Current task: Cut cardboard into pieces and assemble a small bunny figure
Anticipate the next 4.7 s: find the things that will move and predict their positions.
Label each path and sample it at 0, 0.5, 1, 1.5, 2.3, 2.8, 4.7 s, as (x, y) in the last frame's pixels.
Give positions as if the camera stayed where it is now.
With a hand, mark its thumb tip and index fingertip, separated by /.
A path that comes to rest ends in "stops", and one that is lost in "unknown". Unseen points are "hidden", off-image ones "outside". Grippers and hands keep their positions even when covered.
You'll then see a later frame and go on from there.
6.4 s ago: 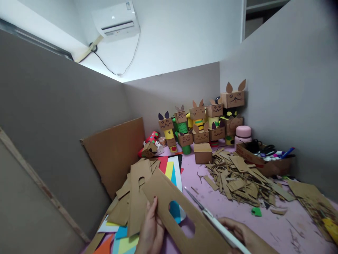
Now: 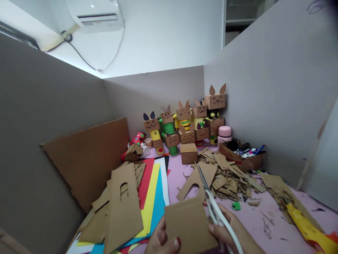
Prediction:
white-handled scissors: (212, 202) (214, 202) (223, 193) (225, 195) (228, 194) (227, 190) (205, 212)
cardboard panel with oval hole, trimmed to a square: (199, 180) (199, 180) (199, 180) (199, 180) (191, 170) (181, 201) (172, 191)
square cardboard piece: (189, 226) (180, 214) (169, 228) (175, 231) (159, 230) stops
right hand: (206, 228)/(201, 206) (207, 219)/(206, 203) (215, 202)/(215, 192) (219, 196)/(215, 196) (216, 201)/(216, 191) (219, 204)/(217, 187) (209, 237)/(198, 215)

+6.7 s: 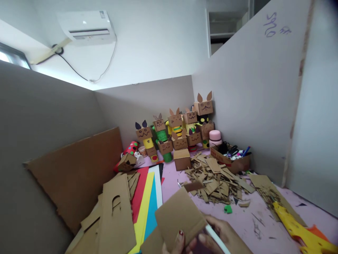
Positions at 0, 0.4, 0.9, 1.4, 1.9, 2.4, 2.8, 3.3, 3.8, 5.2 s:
white-handled scissors: (214, 236) (209, 201) (214, 202) (218, 199) (207, 202) (215, 199) (208, 209) (210, 208) (209, 213) (208, 210)
cardboard panel with oval hole, trimmed to a square: hidden (163, 209) (162, 214) (158, 216) stops
small cardboard strip: (193, 186) (193, 186) (193, 186) (193, 200) (196, 217) (198, 218) (202, 228) (194, 218) (198, 223) (147, 201)
small cardboard strip: hidden (205, 214) (205, 214) (205, 214) (205, 214) (205, 214) (194, 231) (192, 223) (195, 229) (154, 203)
right hand: (200, 249)/(189, 227) (203, 212)/(202, 206) (207, 206)/(207, 197) (209, 201)/(210, 196) (203, 215)/(205, 198) (207, 208)/(209, 199) (203, 225)/(201, 205) (205, 215)/(205, 208) (200, 221)/(200, 212) (199, 221)/(203, 215)

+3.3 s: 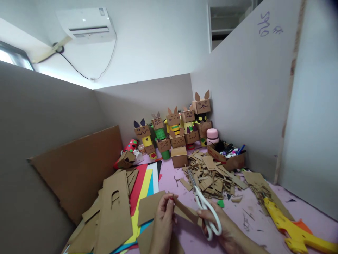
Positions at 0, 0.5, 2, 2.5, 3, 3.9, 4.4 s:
white-handled scissors: (202, 202) (201, 207) (200, 204) (197, 203) (199, 205) (195, 213) (199, 228)
cardboard panel with oval hole, trimmed to a square: (150, 207) (150, 207) (150, 207) (150, 207) (150, 207) (143, 208) (165, 203)
small cardboard strip: (187, 211) (190, 215) (144, 196) stops
small cardboard strip: (184, 215) (187, 221) (150, 197) stops
left hand: (173, 198)/(175, 196) (178, 203)/(181, 202) unknown
right hand: (196, 208)/(198, 202) (192, 214)/(193, 206) (191, 214)/(196, 209) (190, 212)/(194, 208) (191, 215)/(195, 211) (189, 225)/(193, 226) (209, 240)/(200, 233)

